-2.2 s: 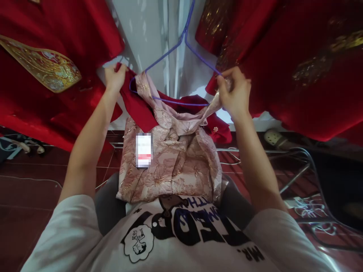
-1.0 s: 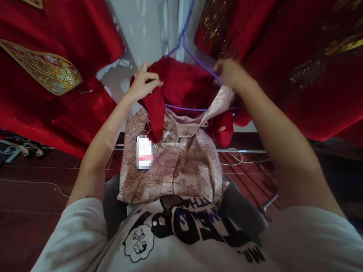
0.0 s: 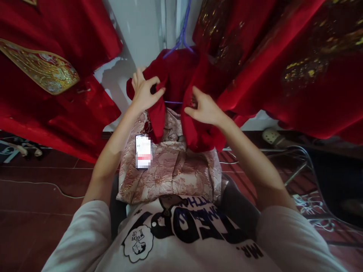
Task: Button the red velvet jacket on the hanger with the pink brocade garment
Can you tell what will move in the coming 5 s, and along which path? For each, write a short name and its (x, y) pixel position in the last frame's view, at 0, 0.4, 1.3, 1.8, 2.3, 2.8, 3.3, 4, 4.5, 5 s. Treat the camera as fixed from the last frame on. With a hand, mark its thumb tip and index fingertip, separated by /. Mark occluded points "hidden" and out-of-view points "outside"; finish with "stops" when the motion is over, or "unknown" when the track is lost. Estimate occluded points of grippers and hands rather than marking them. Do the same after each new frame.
red velvet jacket: (180, 87) (180, 89) (178, 91) (179, 91) (179, 91) (179, 91) (180, 91) (180, 89) (179, 93) (179, 95)
left hand: (165, 91)/(158, 88) (182, 97)/(177, 95) (175, 104)/(174, 101) (176, 102)/(176, 101) (175, 101)/(176, 100) (179, 102)/(179, 100) (180, 103)/(178, 102) (179, 106)/(179, 106) (179, 107)/(183, 108) (154, 111)/(155, 111)

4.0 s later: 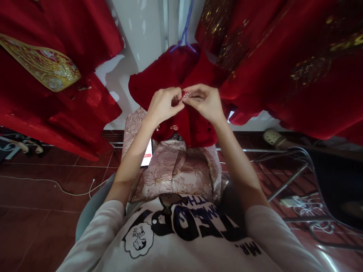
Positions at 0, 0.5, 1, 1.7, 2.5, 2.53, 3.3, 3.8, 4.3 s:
red velvet jacket: (181, 88) (180, 91) (181, 94) (179, 95) stops
left hand: (180, 104)/(181, 104) (180, 105)/(185, 107) (155, 110)/(156, 109) (156, 112)/(161, 110) (158, 112)/(160, 110) (158, 113)/(161, 110) (156, 126)/(158, 125) (157, 134)/(161, 133) (157, 133)/(160, 132)
right hand: (180, 99)/(181, 92) (182, 95)/(184, 86) (186, 128)/(194, 124) (167, 124)/(173, 113) (165, 113)/(170, 111) (165, 113)/(169, 111) (173, 123)/(171, 123) (173, 135)/(173, 134) (167, 135)/(162, 135)

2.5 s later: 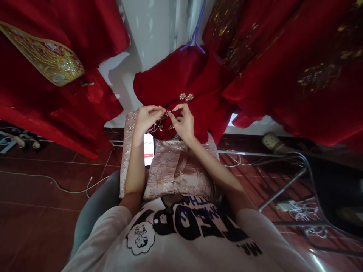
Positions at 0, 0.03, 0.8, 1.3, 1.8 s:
left hand: (162, 111)/(165, 110) (163, 112)/(165, 110) (159, 125)/(161, 124) (160, 133)/(164, 132) (160, 132)/(163, 132)
right hand: (170, 113)/(174, 111) (170, 112)/(174, 111) (177, 123)/(175, 123) (176, 135)/(175, 134) (170, 135)/(166, 134)

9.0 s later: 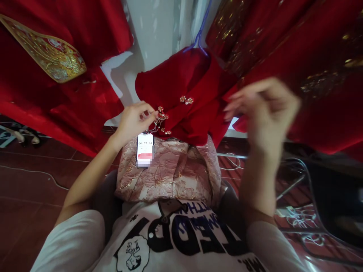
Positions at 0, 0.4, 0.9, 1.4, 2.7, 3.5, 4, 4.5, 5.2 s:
red velvet jacket: (185, 96) (184, 97) (184, 97) (185, 96) (185, 97) (192, 102) stops
left hand: (154, 115)/(153, 120) (162, 137)/(163, 132) (166, 134)/(164, 135) (167, 133)/(165, 132) (164, 113)/(165, 115) (192, 101)/(190, 97) (188, 94)/(189, 92) (180, 91)/(184, 83) (184, 92)/(187, 84)
right hand: (228, 96)/(219, 103) (180, 141)/(178, 139) (175, 139)/(171, 137) (172, 135)/(172, 131) (185, 130)/(181, 126) (193, 128)/(189, 124) (195, 128)/(190, 123) (194, 125)/(191, 121) (203, 107)/(199, 109)

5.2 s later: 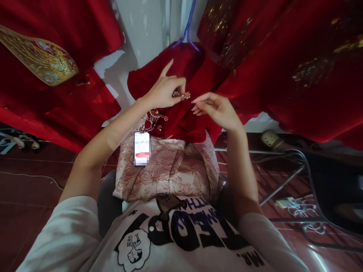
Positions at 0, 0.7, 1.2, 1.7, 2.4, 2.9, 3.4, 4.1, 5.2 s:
red velvet jacket: (186, 98) (178, 106) (180, 95) (182, 85) (175, 91) (182, 97) stops
pink brocade garment: (170, 166) (170, 166) (170, 159) (170, 151) stops
purple wire hanger: (186, 39) (186, 39) (185, 51) (184, 63) (186, 61) stops
left hand: (177, 88)/(179, 79) (165, 102)/(162, 102) unknown

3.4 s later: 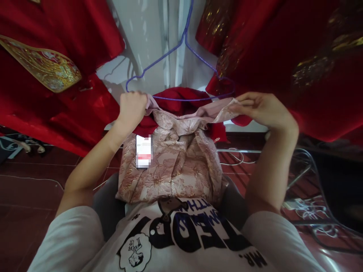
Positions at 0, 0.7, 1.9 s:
left hand: (145, 106)/(143, 110) (166, 109)/(169, 109) (155, 110)/(158, 111)
right hand: (229, 110)/(231, 103) (246, 103)/(244, 101) (243, 86)/(240, 84)

